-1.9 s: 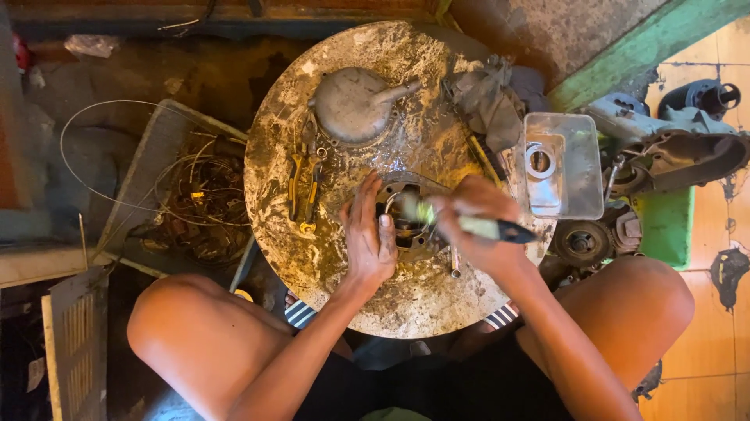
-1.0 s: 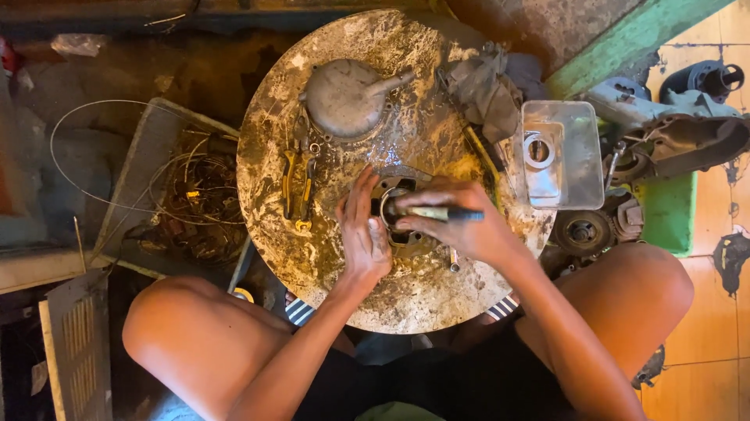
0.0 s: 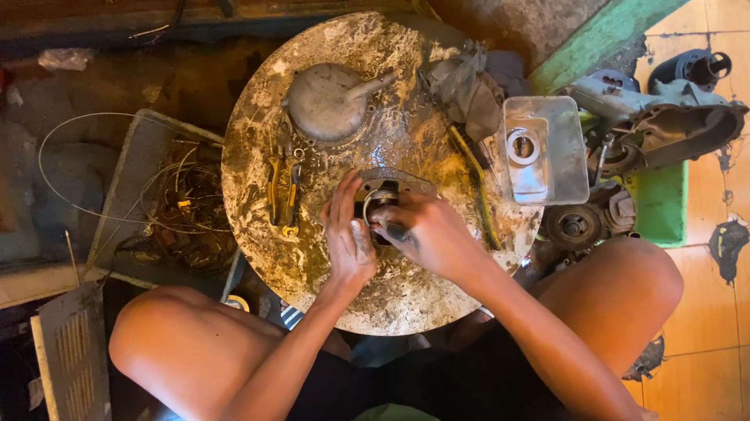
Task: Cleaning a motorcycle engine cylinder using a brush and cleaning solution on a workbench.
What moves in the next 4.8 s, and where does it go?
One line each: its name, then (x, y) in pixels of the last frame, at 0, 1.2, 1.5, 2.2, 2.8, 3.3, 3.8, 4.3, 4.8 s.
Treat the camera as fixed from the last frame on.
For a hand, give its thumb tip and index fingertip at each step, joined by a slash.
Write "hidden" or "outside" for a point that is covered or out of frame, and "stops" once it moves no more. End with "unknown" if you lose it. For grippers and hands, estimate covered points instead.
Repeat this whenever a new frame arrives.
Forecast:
paintbrush with pale green and black handle: (390, 225) (395, 232) (395, 219) (488, 165) (497, 178) (503, 187) (504, 194) (513, 188) (514, 180)
left hand: (353, 226)/(362, 176) (347, 228)/(363, 175) (349, 228)/(363, 177) (353, 221)/(364, 178) (419, 229)/(396, 221) (449, 247)/(405, 207) (430, 241)/(397, 219) (425, 240)/(399, 223) (426, 243)/(392, 225)
right hand: (388, 238)/(382, 223) (393, 230)/(383, 221) (393, 221)/(386, 213) (461, 157)/(456, 171) (484, 178)/(476, 180) (483, 188)/(473, 188) (483, 194)/(474, 196) (500, 185)/(494, 194) (515, 162)/(495, 167)

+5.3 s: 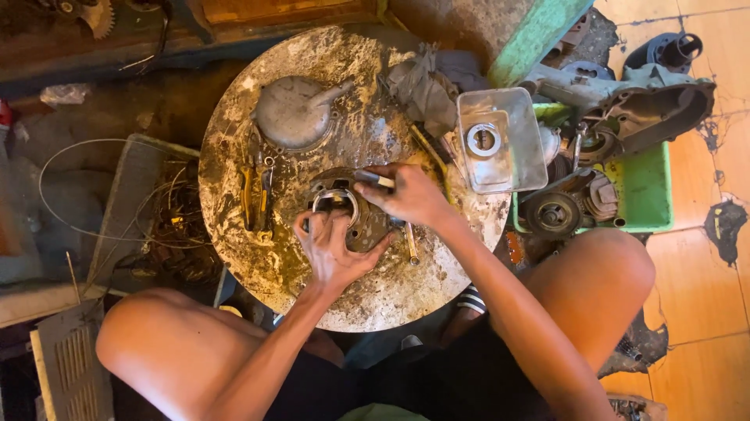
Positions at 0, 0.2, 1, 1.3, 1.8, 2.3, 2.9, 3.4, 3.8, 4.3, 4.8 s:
paintbrush with pale green and black handle: (381, 180) (380, 181) (382, 170) (394, 162) (418, 173) (407, 172) (370, 192) (380, 188) (424, 180) (529, 139) (514, 141)
dark finned engine cylinder: (349, 209) (351, 209) (350, 217) (355, 217) (374, 221) (360, 216) (316, 200) (314, 202) stops
left hand: (391, 238)/(356, 222) (392, 239)/(357, 223) (383, 252)/(352, 234) (382, 253)/(345, 230) (399, 265)/(356, 232) (369, 252)/(324, 218) (297, 215)/(282, 208) (293, 218)/(281, 210) (291, 207)/(262, 194) (300, 190)/(275, 166) (289, 190)/(271, 167)
right hand: (360, 197)/(366, 176) (359, 193)/(370, 181) (356, 182)/(387, 183) (369, 177)/(397, 180) (404, 197)/(421, 194) (374, 171)/(405, 192) (330, 192)/(360, 207) (361, 177)/(348, 182) (435, 150)/(395, 162) (522, 136)/(524, 125) (503, 138)/(502, 125)

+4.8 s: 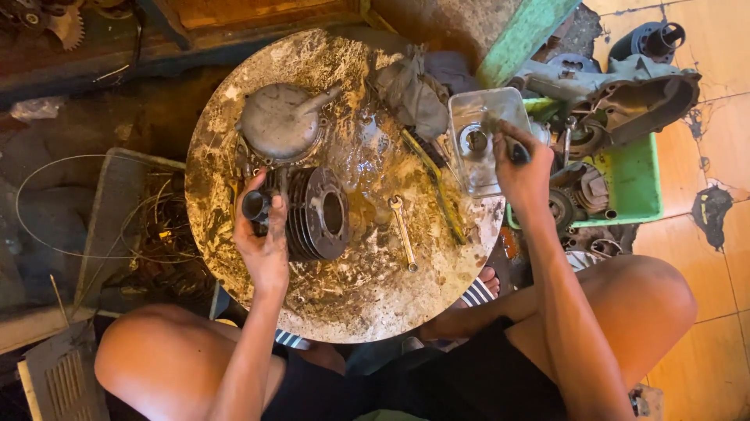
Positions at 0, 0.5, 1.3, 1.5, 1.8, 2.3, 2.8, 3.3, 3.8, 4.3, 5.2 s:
paintbrush with pale green and black handle: (506, 143) (342, 229) (313, 295) (295, 275) (302, 303) (298, 320) (308, 313) (337, 273) (331, 193) (309, 187) (303, 183)
dark finned engine cylinder: (301, 213) (295, 214) (284, 220) (281, 219) (276, 219) (281, 220) (289, 217) (270, 226) (286, 221) stops
left hand: (280, 204)/(260, 182) (276, 204)/(256, 182) (221, 238)/(249, 187) (208, 245)/(244, 186) (192, 254)/(229, 186) (198, 240)/(230, 180) (220, 209)/(242, 173) (233, 248)/(240, 187) (267, 220)/(253, 180) (264, 218)/(253, 179) (246, 220)/(240, 178)
right hand: (496, 140)/(494, 127) (343, 236)/(322, 206) (311, 305)/(300, 279) (294, 295)/(282, 262) (299, 327)/(284, 301) (298, 333)/(282, 314) (308, 326)/(289, 311) (335, 283)/(320, 263) (321, 184)/(305, 178) (300, 183)/(287, 179) (296, 179)/(282, 185)

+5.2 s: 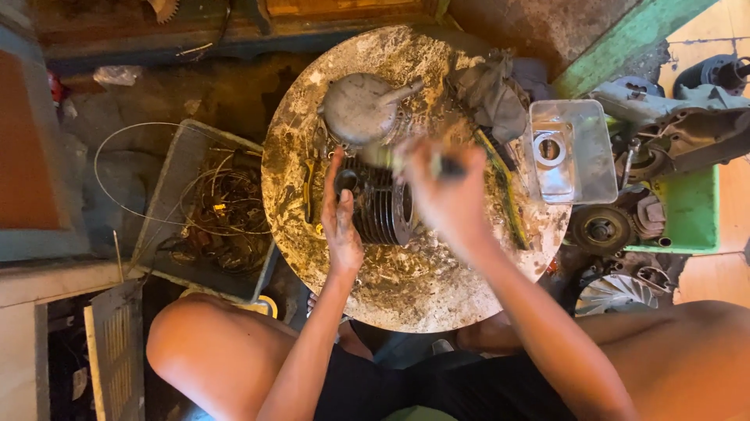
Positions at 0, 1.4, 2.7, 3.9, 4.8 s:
paintbrush with pale green and black handle: (416, 163) (394, 276) (447, 260) (440, 272) (443, 257)
left hand: (344, 193)/(337, 155) (346, 194)/(344, 156) (350, 196)/(346, 159) (369, 189)/(348, 159) (368, 185)/(344, 155)
right hand: (410, 158)/(396, 162) (384, 288)/(385, 275) (462, 289)/(425, 253) (437, 274)/(427, 265) (439, 250)/(426, 241)

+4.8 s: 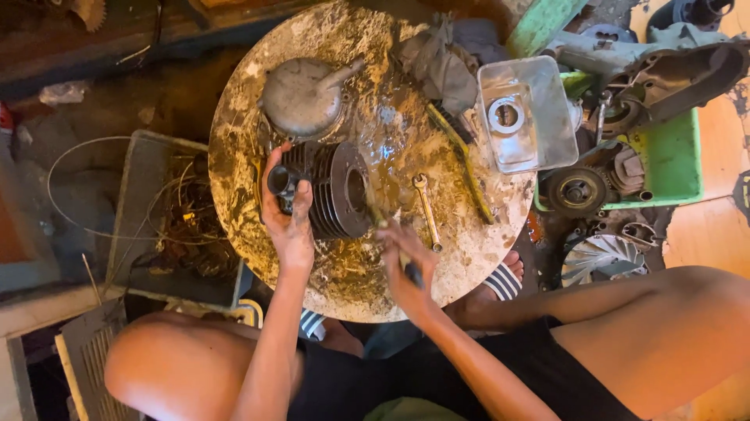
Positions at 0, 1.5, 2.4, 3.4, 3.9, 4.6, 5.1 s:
paintbrush with pale green and black handle: (395, 246) (384, 198) (404, 242) (397, 205) (401, 219) (389, 210) (385, 207)
left hand: (308, 181)/(277, 153) (304, 182)/(276, 153) (303, 181)/(275, 153) (314, 189)/(275, 159) (312, 200)/(276, 165) (294, 209)/(268, 174) (293, 204)/(263, 171)
right hand: (390, 240)/(376, 232) (384, 197)/(369, 191) (394, 230)/(382, 226) (387, 201)/(373, 194) (385, 218)/(368, 205) (379, 215)/(364, 207) (374, 211)/(363, 205)

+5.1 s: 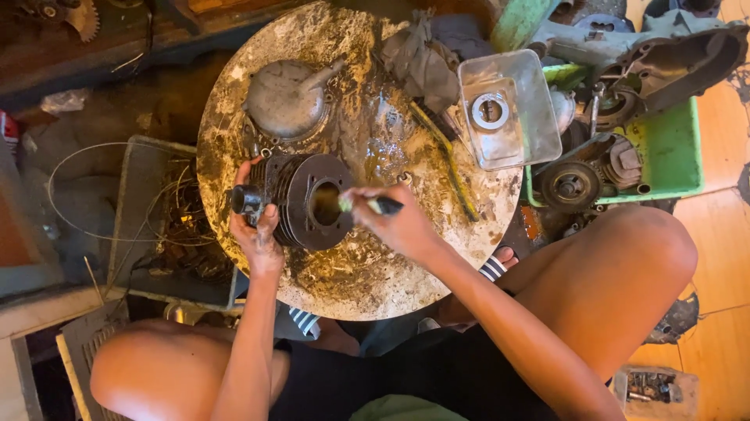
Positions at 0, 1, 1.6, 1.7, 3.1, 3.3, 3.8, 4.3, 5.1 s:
paintbrush with pale green and black handle: (363, 205) (359, 207) (354, 215) (364, 200) (371, 214) (367, 221) (376, 204) (386, 213) (385, 201)
right hand: (352, 208)/(342, 203) (347, 210)/(334, 204) (347, 219)/(336, 211) (352, 206)/(339, 202) (358, 213)/(348, 209) (355, 219)/(340, 211) (365, 202)/(357, 200) (388, 202)/(374, 204) (378, 193)/(366, 198)

